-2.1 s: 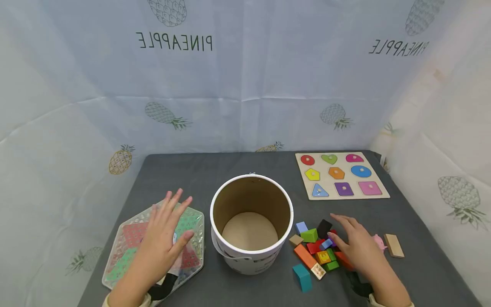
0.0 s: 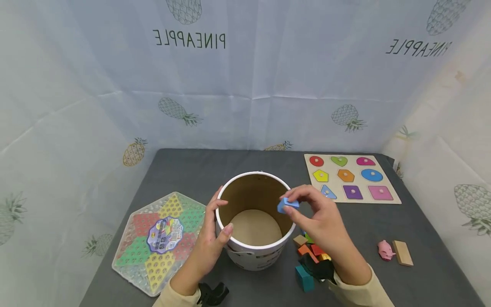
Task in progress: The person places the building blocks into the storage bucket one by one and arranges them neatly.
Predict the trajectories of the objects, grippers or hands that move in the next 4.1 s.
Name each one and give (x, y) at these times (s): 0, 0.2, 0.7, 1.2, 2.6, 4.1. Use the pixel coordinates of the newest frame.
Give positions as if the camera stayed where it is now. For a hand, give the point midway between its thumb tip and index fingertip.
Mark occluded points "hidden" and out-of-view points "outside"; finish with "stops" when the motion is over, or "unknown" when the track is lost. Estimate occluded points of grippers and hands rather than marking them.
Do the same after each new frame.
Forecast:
small blue block: (288, 205) (264, 214) (274, 243) stops
dark brown triangular block: (329, 228) (329, 228) (329, 229) (329, 229) (331, 215) (249, 228)
right hand: (289, 209) (268, 216) (318, 209) (323, 234) (325, 216) (300, 293)

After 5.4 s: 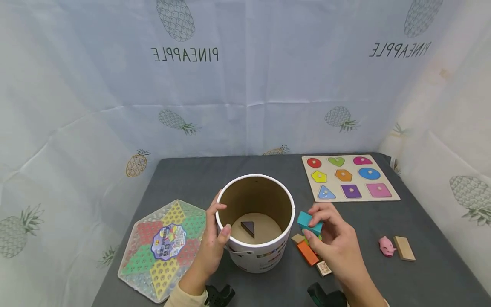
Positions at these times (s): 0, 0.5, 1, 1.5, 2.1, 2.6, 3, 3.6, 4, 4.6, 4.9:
teal block: (310, 223) (265, 219) (246, 241) stops
long red block: (344, 243) (344, 243) (344, 243) (344, 243) (339, 243) (340, 247) (336, 228) (264, 208) (261, 238) stops
orange triangular block: (345, 263) (345, 263) (345, 263) (345, 263) (345, 263) (345, 263) (345, 263) hidden hidden (339, 265) (338, 272)
right hand: (307, 231) (269, 223) (321, 235) (344, 254) (338, 247) (336, 248) (334, 228) (261, 216) (299, 219) (335, 268) (336, 270)

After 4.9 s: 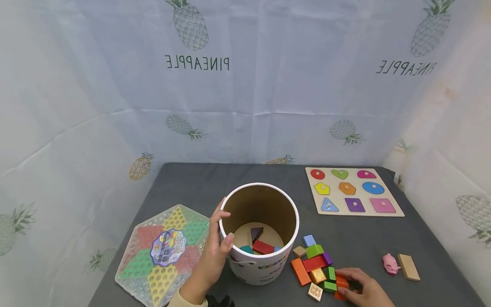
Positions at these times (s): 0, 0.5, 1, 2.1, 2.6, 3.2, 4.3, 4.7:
orange triangular block: (341, 287) (342, 285) (343, 286) (346, 294) (354, 274) (286, 217) hidden hidden
right hand: (339, 285) (336, 291) (337, 294) (343, 299) (352, 277) (288, 225) (325, 287) (325, 289)

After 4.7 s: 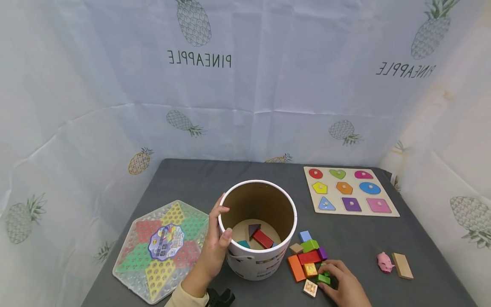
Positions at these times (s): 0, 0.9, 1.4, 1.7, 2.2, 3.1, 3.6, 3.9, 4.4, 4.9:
small green block: (324, 279) (285, 218) (255, 242) stops
small green block: hidden hidden hidden hidden (332, 272) (259, 247) hidden hidden hidden hidden
patterned natural wood block: (310, 288) (310, 288) (310, 288) (310, 288) (310, 288) (310, 288) (310, 288) (311, 289) (313, 291) (316, 280)
right hand: (320, 286) (282, 222) (294, 232) (316, 263) (325, 275) (276, 229) (291, 283) (283, 306) (304, 299) (312, 282)

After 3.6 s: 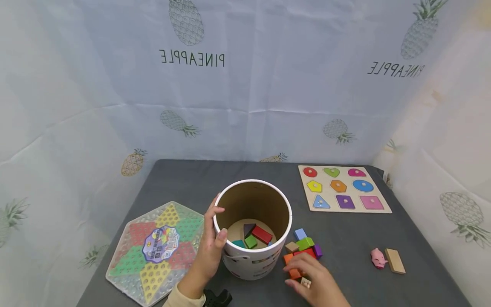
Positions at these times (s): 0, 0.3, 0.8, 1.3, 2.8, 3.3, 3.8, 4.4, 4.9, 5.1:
long orange block: (292, 265) (292, 265) (292, 265) (292, 265) (292, 265) (293, 266) (299, 268) (289, 222) (256, 253) (256, 253)
right hand: (287, 281) (280, 305) (301, 297) (308, 279) (288, 267) (285, 272) (290, 269) (293, 216) (279, 229) (303, 231)

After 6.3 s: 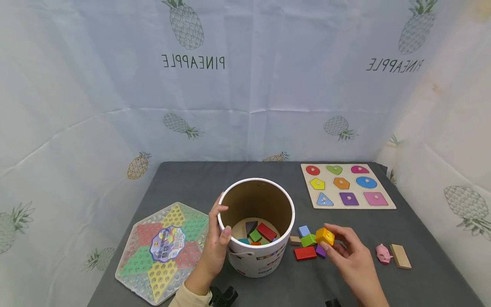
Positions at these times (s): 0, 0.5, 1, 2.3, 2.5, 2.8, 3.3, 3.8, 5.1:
yellow cube block: (325, 237) (269, 209) (242, 231) stops
small purple block: (321, 251) hidden hidden (315, 217) (302, 203) (265, 206) (261, 227) stops
lime green wedge block: (309, 240) (309, 240) (309, 240) (309, 240) (309, 240) (309, 240) (309, 240) (309, 238) (269, 202)
right hand: (324, 236) (268, 213) (290, 214) (314, 223) (299, 214) (262, 215) (298, 212) (306, 239) (273, 206)

